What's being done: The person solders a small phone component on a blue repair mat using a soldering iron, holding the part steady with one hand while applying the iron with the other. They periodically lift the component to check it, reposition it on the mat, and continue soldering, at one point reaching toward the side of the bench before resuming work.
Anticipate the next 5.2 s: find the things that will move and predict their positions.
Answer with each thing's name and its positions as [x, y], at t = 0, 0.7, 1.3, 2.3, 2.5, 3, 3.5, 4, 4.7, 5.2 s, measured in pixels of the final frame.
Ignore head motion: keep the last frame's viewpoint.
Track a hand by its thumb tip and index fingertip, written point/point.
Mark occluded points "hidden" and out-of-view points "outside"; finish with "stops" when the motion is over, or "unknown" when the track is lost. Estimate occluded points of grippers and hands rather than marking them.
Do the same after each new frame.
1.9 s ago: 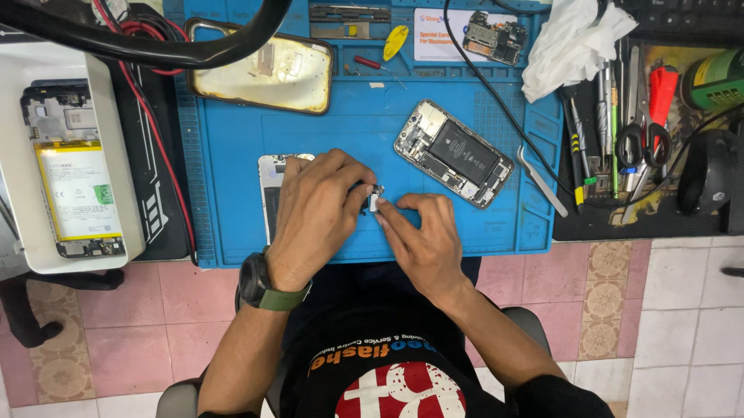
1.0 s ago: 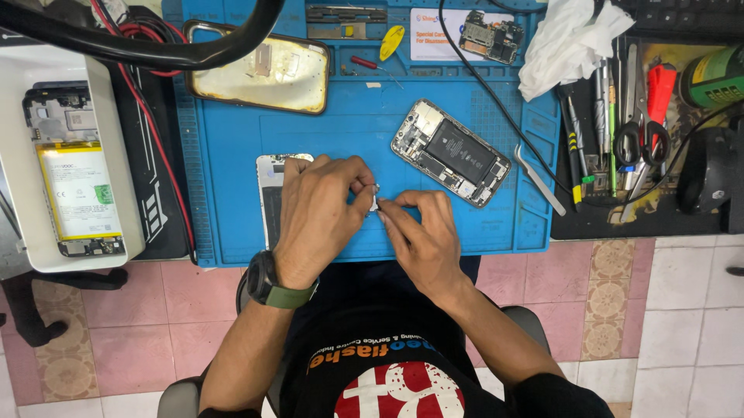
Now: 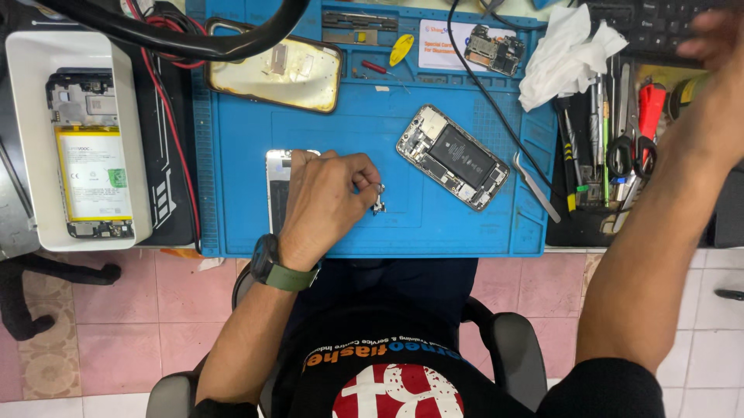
corded soldering iron with green grip: hidden [434, 261] [430, 260] [430, 259] [430, 259] [431, 261] [426, 261] [431, 262] [729, 112] [668, 84]
right hand: outside [410, 243]/[416, 230] [401, 237]/[410, 225] [401, 237]/[409, 226] [400, 236]/[408, 227] [402, 240]/[409, 228] [397, 240]/[405, 227] [406, 241]/[415, 228] [737, 70]/[714, 80] [666, 54]/[649, 69]

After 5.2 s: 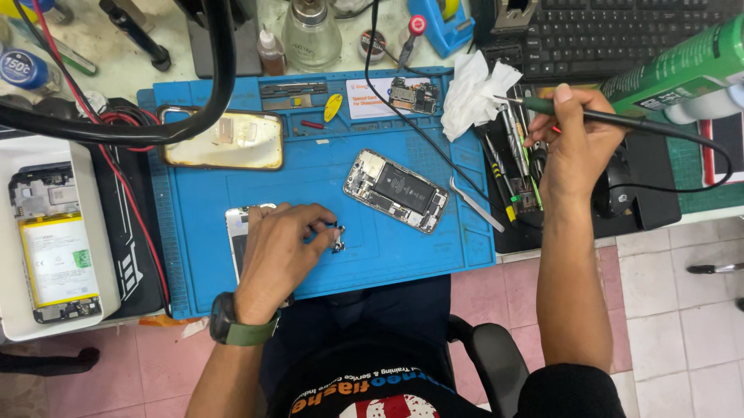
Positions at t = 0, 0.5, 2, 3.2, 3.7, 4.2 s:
small black and silver phone flex component: [338, 239] [332, 233] hidden [343, 227] [349, 244] [356, 261]
corded soldering iron with green grip: [572, 111] [556, 43] [650, 110] [560, 75] [412, 299] [410, 312]
left hand: [335, 233]/[332, 222] [314, 225]/[306, 219] [387, 214]/[385, 206] [339, 236]/[324, 217] [347, 247]/[335, 235] [353, 255]/[352, 248]
right hand: [564, 88]/[555, 101] [521, 5]/[521, 1] [659, 76]/[630, 99] [527, 49]/[526, 43] [391, 279]/[395, 266] [384, 292]/[389, 278]

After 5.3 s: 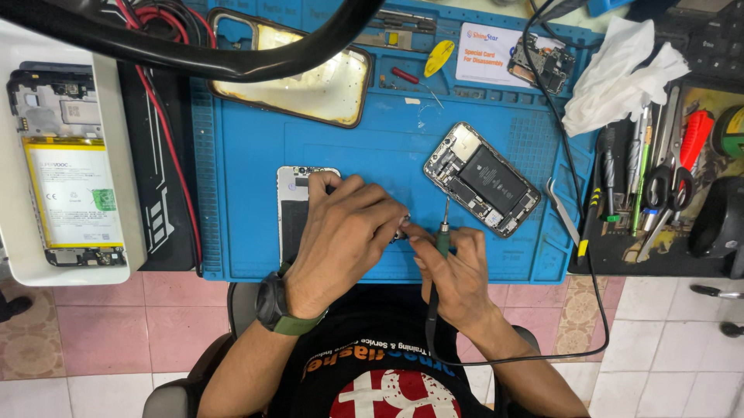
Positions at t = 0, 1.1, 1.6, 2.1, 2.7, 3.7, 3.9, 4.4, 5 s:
corded soldering iron with green grip: [438, 267] [449, 287] [447, 288] [446, 294] stops
right hand: [421, 250]/[415, 238] [424, 258]/[431, 245] stops

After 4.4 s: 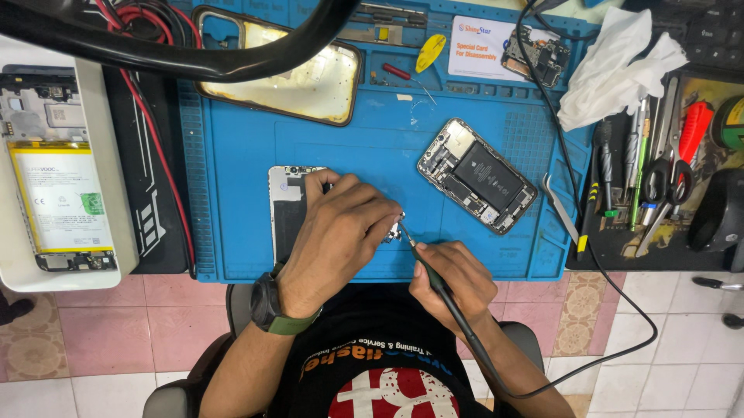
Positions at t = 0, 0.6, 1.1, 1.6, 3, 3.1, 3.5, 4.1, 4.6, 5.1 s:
small black and silver phone flex component: [395, 229] [394, 229] [395, 229] [395, 230] [390, 226] [389, 225] [391, 211] [389, 208] [390, 196] [386, 200]
corded soldering iron with green grip: [445, 294] [448, 294] [446, 293] [447, 295] [457, 284] [457, 284] [448, 266] [424, 254] [411, 246] [414, 245]
left hand: [396, 219]/[397, 214] [396, 219]/[398, 215] [396, 219]/[398, 215] [397, 218]/[398, 215] [388, 217]/[396, 205] [385, 222]/[391, 201] [389, 233]/[379, 212] [379, 224]/[377, 210] [376, 216]/[368, 209] [380, 228]/[374, 221]
right hand: [415, 258]/[422, 246] [417, 260]/[426, 248] [417, 258]/[423, 247] [418, 259]/[425, 247] [439, 254]/[445, 237] [439, 253]/[445, 236] [416, 246]/[421, 229] [393, 229]/[408, 209] [385, 216]/[402, 193] [391, 220]/[405, 195]

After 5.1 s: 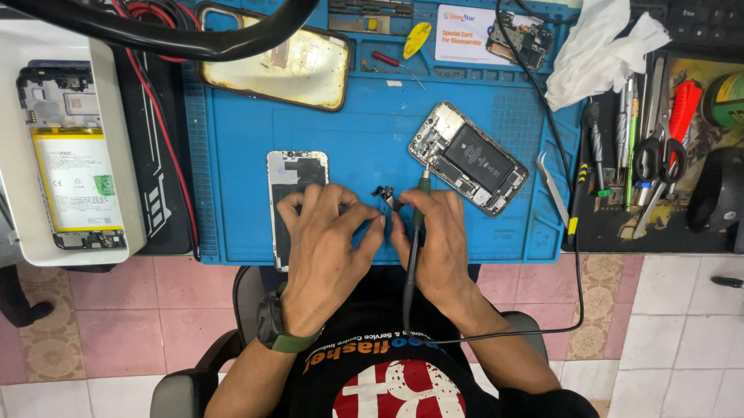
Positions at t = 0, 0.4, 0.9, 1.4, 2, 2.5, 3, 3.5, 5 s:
small black and silver phone flex component: [387, 197] [388, 203] [393, 213] [399, 217] stops
corded soldering iron with green grip: [415, 240] [415, 239] [420, 241] [485, 271] [474, 270] stops
right hand: [393, 217]/[405, 191] [397, 217]/[400, 190] [399, 224]/[404, 204] [447, 246]/[451, 228] [427, 240]/[436, 233] [424, 244]/[434, 237] stops

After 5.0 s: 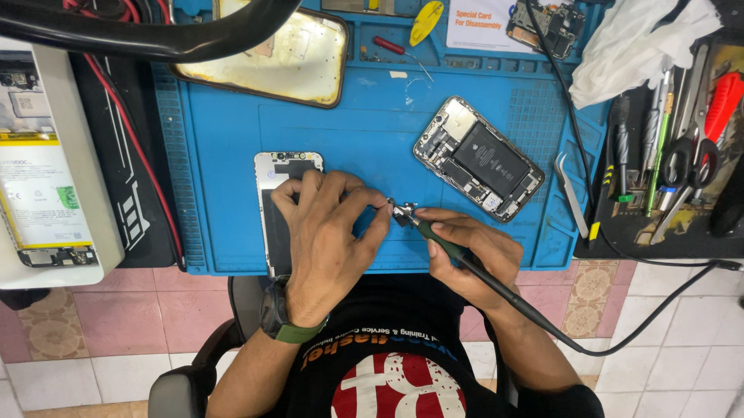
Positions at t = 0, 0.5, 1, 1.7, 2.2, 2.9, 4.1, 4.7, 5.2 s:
small black and silver phone flex component: [402, 214] [402, 214] [403, 213] [403, 215] [403, 213] [404, 214] [390, 206] stops
corded soldering iron with green grip: [474, 268] [474, 269] [489, 268] [477, 266] [480, 263] [478, 264] [459, 257] [451, 259] [454, 263]
left hand: [387, 211]/[379, 203] [387, 211]/[380, 204] [389, 210]/[380, 203] [387, 210]/[380, 203] [387, 212]/[380, 202] [387, 212]/[380, 202] [412, 236]/[381, 222] [389, 228]/[378, 222] [390, 236]/[378, 231]
right hand: [424, 236]/[436, 227] [423, 238]/[436, 228] [438, 235]/[445, 225] [429, 234]/[437, 224] [429, 235]/[438, 225] [432, 237]/[440, 225] [416, 244]/[418, 202] [409, 234]/[420, 205] [412, 233]/[422, 212]

